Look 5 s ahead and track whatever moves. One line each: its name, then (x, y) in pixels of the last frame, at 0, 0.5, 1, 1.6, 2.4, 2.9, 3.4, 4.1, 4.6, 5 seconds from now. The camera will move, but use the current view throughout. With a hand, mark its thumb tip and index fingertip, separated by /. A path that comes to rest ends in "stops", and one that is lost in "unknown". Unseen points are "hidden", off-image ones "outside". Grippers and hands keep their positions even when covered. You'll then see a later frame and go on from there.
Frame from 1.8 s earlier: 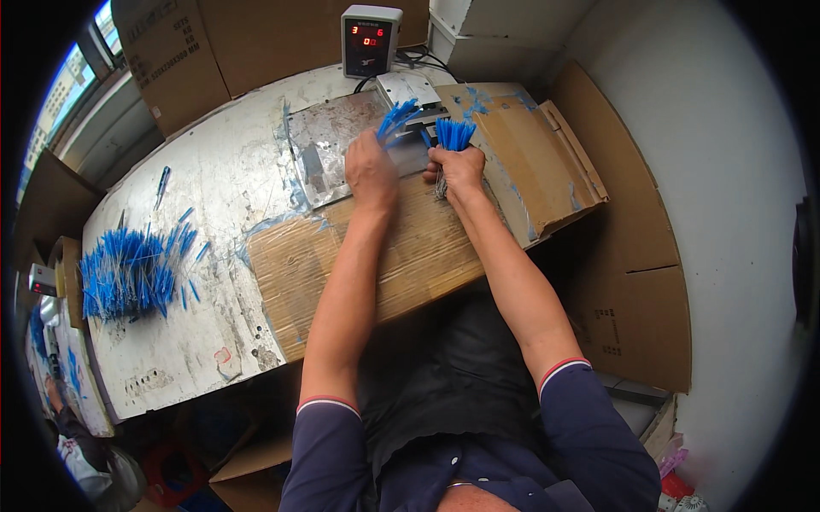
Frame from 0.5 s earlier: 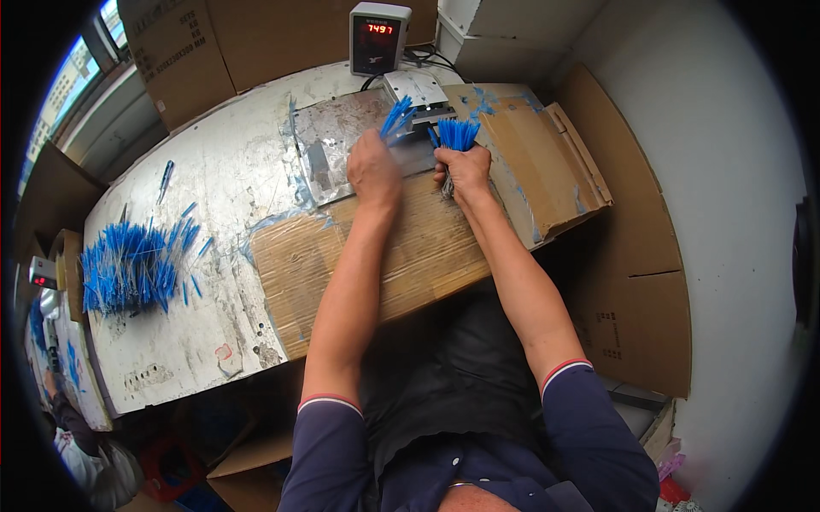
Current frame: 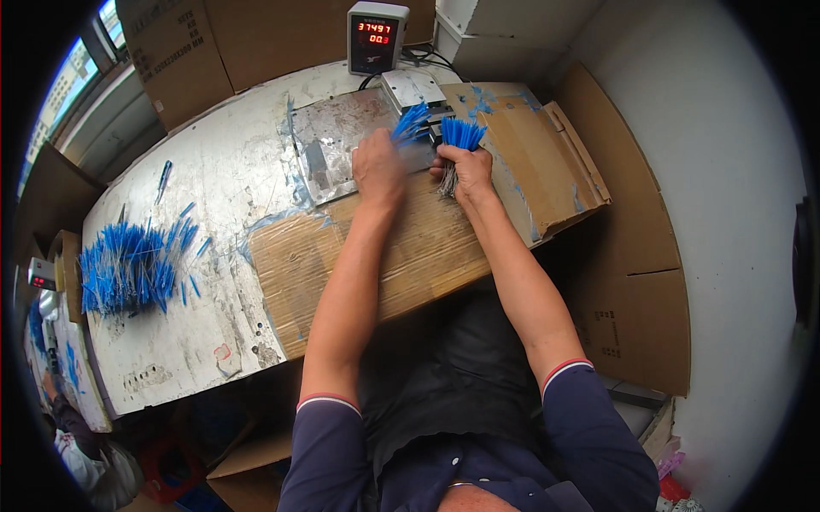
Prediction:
bunch of blue-tipped wire parts: (459, 147) (456, 152) (447, 153) (444, 159) (458, 147) (461, 155) (456, 147) (458, 148) (461, 152) (452, 151)
right hand: (439, 146)/(442, 144) (438, 155)/(441, 155) (429, 157)/(433, 155) (422, 162)/(426, 159) (435, 146)/(437, 148) (435, 160)/(444, 159) (433, 155)/(440, 155) (440, 149)/(440, 144) (442, 153)/(444, 150) (437, 157)/(442, 155)

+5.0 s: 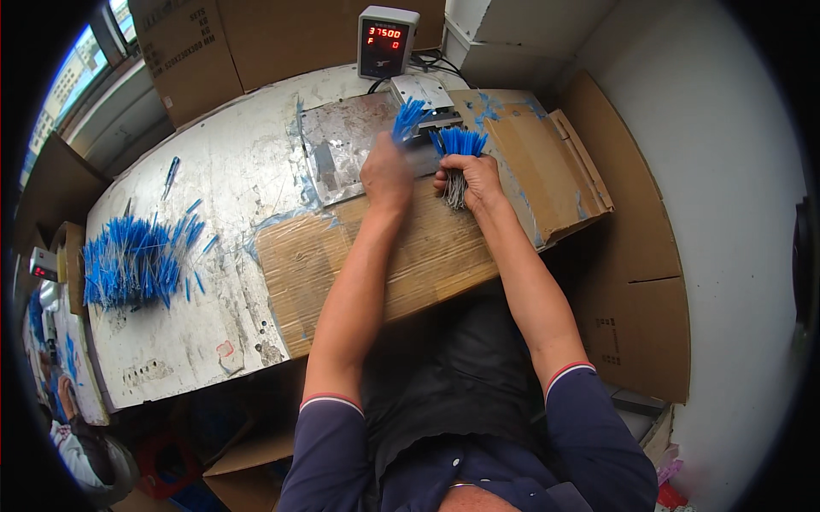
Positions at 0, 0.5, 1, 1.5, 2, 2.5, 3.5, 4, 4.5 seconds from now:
bunch of blue-tipped wire parts: (407, 122) (409, 120) (385, 113) (395, 114) (375, 118) (419, 126) (413, 120) (385, 116) (373, 119)
bunch of blue-tipped wire parts: (459, 156) (449, 157) (483, 158) (458, 162) (460, 150) (469, 157) (455, 162) (466, 161) (463, 154)
left hand: (394, 149)/(393, 143) (402, 148)/(397, 137) (392, 134)/(386, 130) (402, 135)/(400, 136) (384, 137)/(383, 139) (407, 148)/(400, 141) (408, 145)/(402, 141) (390, 134)/(387, 133) (385, 133)/(387, 137)
right hand: (444, 162)/(448, 160) (432, 163)/(434, 159) (463, 148)/(462, 149) (436, 165)/(444, 159) (440, 156)/(449, 155) (447, 156)/(453, 152) (437, 170)/(440, 163) (444, 159)/(450, 155) (441, 159)/(449, 157)

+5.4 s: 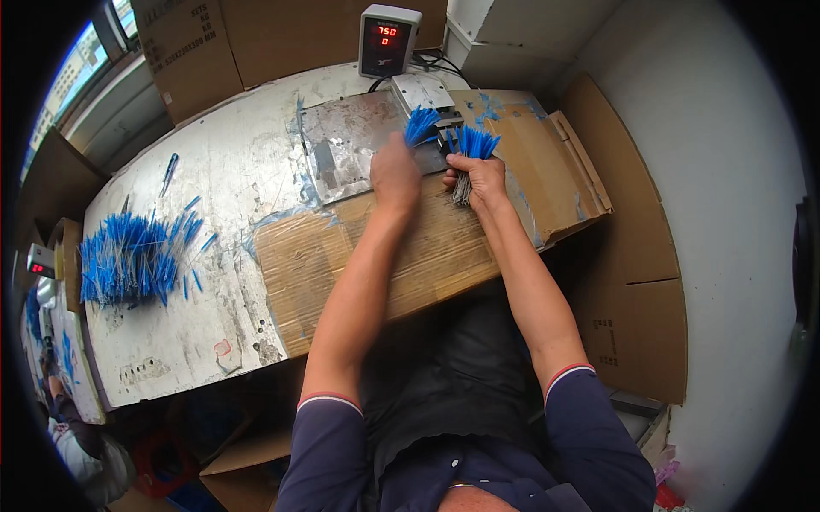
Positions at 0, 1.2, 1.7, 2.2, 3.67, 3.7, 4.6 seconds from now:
bunch of blue-tipped wire parts: (418, 127) (415, 125) (417, 129) (408, 123) (374, 116) (375, 116) (416, 127)
left hand: (404, 152)/(403, 144) (398, 150)/(397, 141) (401, 153)/(398, 142) (397, 148)/(395, 144) (379, 133)/(379, 129) (379, 133)/(380, 129) (402, 150)/(404, 145)

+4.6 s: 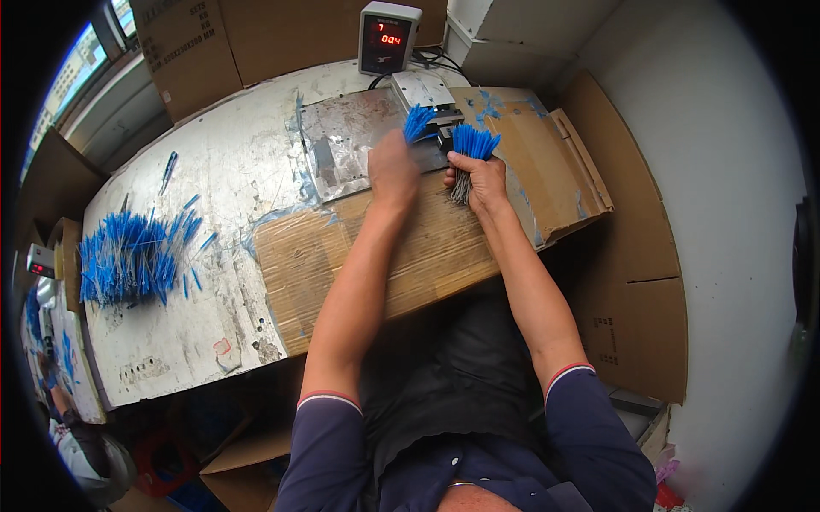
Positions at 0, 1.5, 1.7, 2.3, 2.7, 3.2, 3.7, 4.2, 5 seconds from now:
left hand: (402, 147)/(405, 142) (397, 144)/(396, 139) (400, 144)/(399, 140) (399, 149)/(400, 143) (397, 144)/(395, 138) (392, 135)/(393, 129) (402, 148)/(403, 141) (397, 148)/(397, 140) (401, 147)/(396, 137)

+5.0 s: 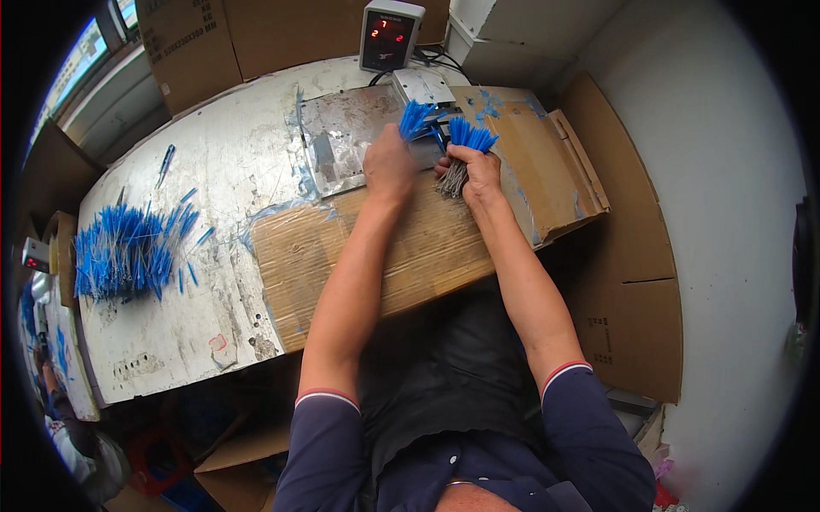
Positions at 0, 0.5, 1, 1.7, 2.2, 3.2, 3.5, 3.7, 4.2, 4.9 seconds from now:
bunch of blue-tipped wire parts: (413, 122) (424, 129) (403, 119) (418, 125) (418, 125) (406, 118) (401, 116) (397, 114) (393, 116) (380, 115)
bunch of blue-tipped wire parts: (466, 148) (468, 152) (462, 146) (465, 151) (471, 146) (453, 160) (458, 159) (460, 159) (470, 155) (462, 153)
left hand: (400, 144)/(395, 133) (403, 147)/(405, 140) (389, 139)/(388, 132) (403, 144)/(401, 137) (399, 146)/(400, 138) (420, 136)/(421, 137) (423, 138)/(414, 132) (419, 137)/(410, 130) (414, 137)/(412, 127) (398, 129)/(398, 134)
right hand: (450, 146)/(452, 148) (450, 154)/(454, 151) (445, 148)/(448, 147) (448, 148)/(452, 146) (454, 141)/(455, 139) (440, 159)/(439, 158) (439, 159)/(438, 157) (444, 157)/(444, 153) (450, 153)/(445, 157) (437, 155)/(446, 153)

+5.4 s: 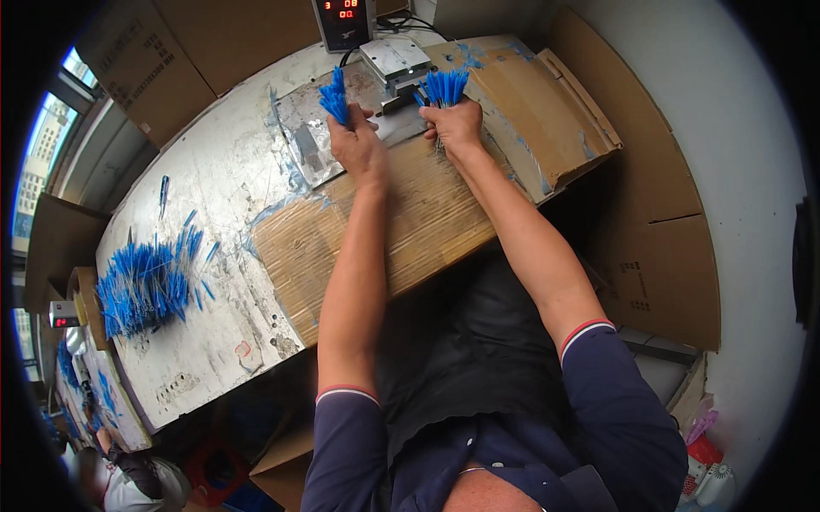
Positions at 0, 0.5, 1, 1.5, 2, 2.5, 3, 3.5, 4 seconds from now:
bunch of blue-tipped wire parts: (336, 100) (389, 96) (399, 97) (381, 93) (326, 99) (360, 91) (344, 96) (360, 92) (398, 98)
bunch of blue-tipped wire parts: (443, 102) (448, 103) (457, 111) (454, 112) (467, 110) (442, 115) (455, 108) (454, 105) (459, 111)
left hand: (355, 104)/(357, 110) (385, 113)/(383, 111) (389, 120)/(389, 110) (383, 112)/(382, 109) (347, 104)/(346, 102) (382, 102)/(383, 98) (364, 104)/(365, 102) (365, 107)/(360, 109) (388, 120)/(385, 109)
right hand: (420, 110)/(428, 112) (427, 105)/(431, 108) (437, 112)/(441, 112) (429, 118)/(435, 119) (438, 108)/(446, 111) (420, 124)/(428, 118) (433, 115)/(440, 114) (430, 109)/(438, 111) (437, 113)/(443, 113)

